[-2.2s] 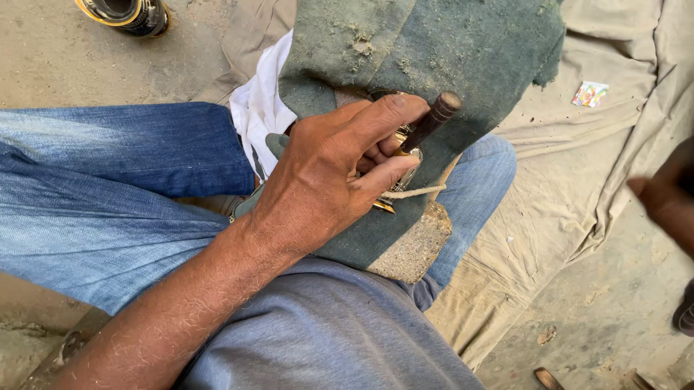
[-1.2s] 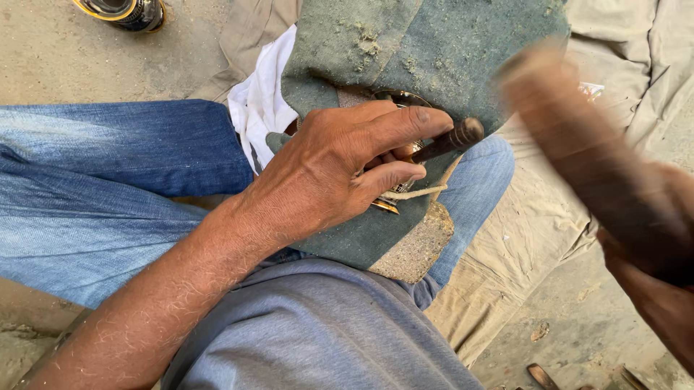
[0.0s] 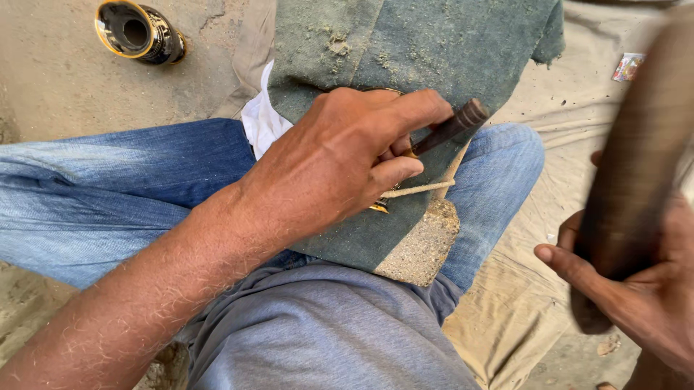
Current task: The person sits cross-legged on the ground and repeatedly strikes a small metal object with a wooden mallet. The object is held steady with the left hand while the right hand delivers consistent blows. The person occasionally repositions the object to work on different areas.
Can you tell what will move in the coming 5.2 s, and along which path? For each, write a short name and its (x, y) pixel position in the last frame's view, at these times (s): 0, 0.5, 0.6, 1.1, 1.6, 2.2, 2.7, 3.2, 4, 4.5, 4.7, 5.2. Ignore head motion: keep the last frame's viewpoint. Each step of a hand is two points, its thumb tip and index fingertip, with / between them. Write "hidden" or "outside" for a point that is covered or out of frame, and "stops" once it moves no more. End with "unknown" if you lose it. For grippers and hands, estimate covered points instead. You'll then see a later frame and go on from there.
dark-handled engraving chisel: (445, 131) (454, 152) (456, 155) (453, 151) (447, 143) (448, 139) (447, 142) (444, 133) (463, 76) (477, 100) (474, 100) (479, 108)
wooden stick mallet: (634, 179) (640, 176) (586, 185) (583, 187) (656, 174) (627, 146) (595, 158) (679, 157) (661, 178) (588, 135) (562, 138) (599, 137)
left hand: (424, 171)/(442, 119) (426, 181)/(458, 133) (427, 185)/(457, 141) (423, 184)/(459, 133) (420, 176)/(446, 128) (419, 172)/(446, 117) (423, 175)/(451, 120) (418, 172)/(443, 120) (438, 120)/(465, 65) (442, 131)/(472, 91) (443, 134)/(462, 96) (442, 137)/(471, 101)
right hand: (552, 250)/(601, 181) (557, 246)/(587, 201) (557, 246)/(588, 185) (566, 243)/(600, 201) (569, 235)/(599, 224) (575, 226)/(601, 167) (581, 234)/(595, 176) (576, 230)/(599, 167) (602, 191)/(665, 134) (528, 202)/(547, 166) stops

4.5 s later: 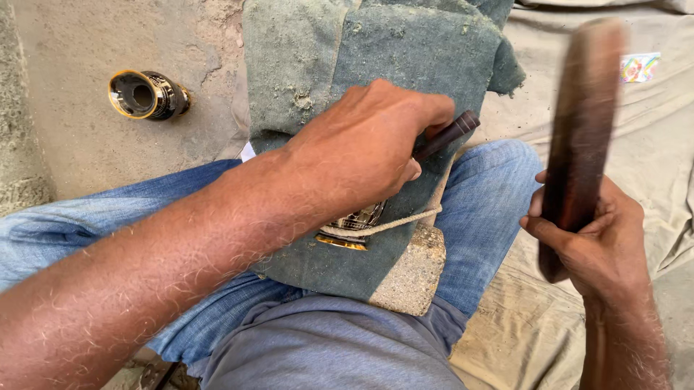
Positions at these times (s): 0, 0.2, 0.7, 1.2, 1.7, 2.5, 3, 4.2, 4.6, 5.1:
dark-handled engraving chisel: (444, 138) (442, 137) (447, 144) (446, 142) (442, 141) (441, 137) (438, 133) (430, 126) (425, 122) (424, 121)
wooden stick mallet: (580, 152) (554, 157) (591, 154) (530, 166) (594, 145) (576, 147) (575, 141) (606, 124) (596, 118) (548, 119)
left hand: (414, 169)/(438, 129) (415, 172)/(429, 134) (416, 174)/(438, 138) (411, 168)/(431, 138) (402, 166)/(421, 139) (405, 169)/(423, 136) (413, 170)/(438, 124) (409, 166)/(433, 113) (402, 162)/(419, 114) (400, 161)/(417, 114)
right hand: (526, 224)/(542, 186) (525, 222)/(534, 188) (528, 227)/(536, 188) (522, 232)/(525, 191) (527, 224)/(534, 189) (535, 223)/(540, 186) (541, 224)/(547, 188) (560, 213)/(573, 187) (561, 207)/(575, 175) (552, 204)/(558, 160)

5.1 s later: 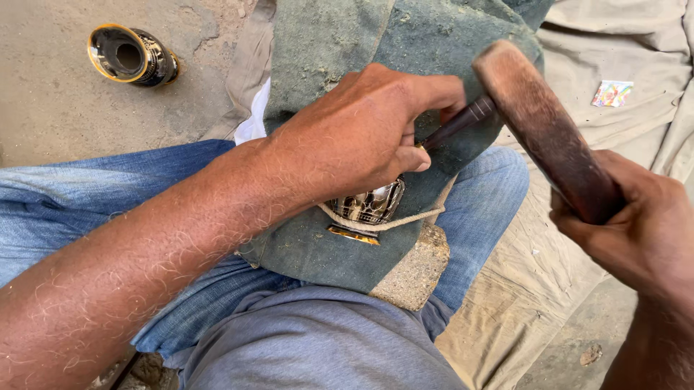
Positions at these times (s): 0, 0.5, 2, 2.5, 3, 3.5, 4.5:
dark-handled engraving chisel: (454, 126) (450, 123) (446, 116) (442, 115) (445, 126) (442, 127) (445, 133)
wooden stick mallet: (550, 135) (545, 125) (627, 112) (559, 131) (664, 208) (655, 128) (574, 147)
left hand: (425, 162)/(448, 118) (429, 157)/(446, 111) (421, 158)/(451, 101) (413, 156)/(433, 111) (429, 165)/(447, 121) (420, 166)/(446, 115) (418, 175)/(439, 124)
right hand: (544, 213)/(555, 174) (547, 197)/(560, 162) (566, 184)/(585, 149) (566, 197)/(578, 165) (618, 186)/(664, 149) (586, 197)/(603, 193) (582, 206)/(596, 192)

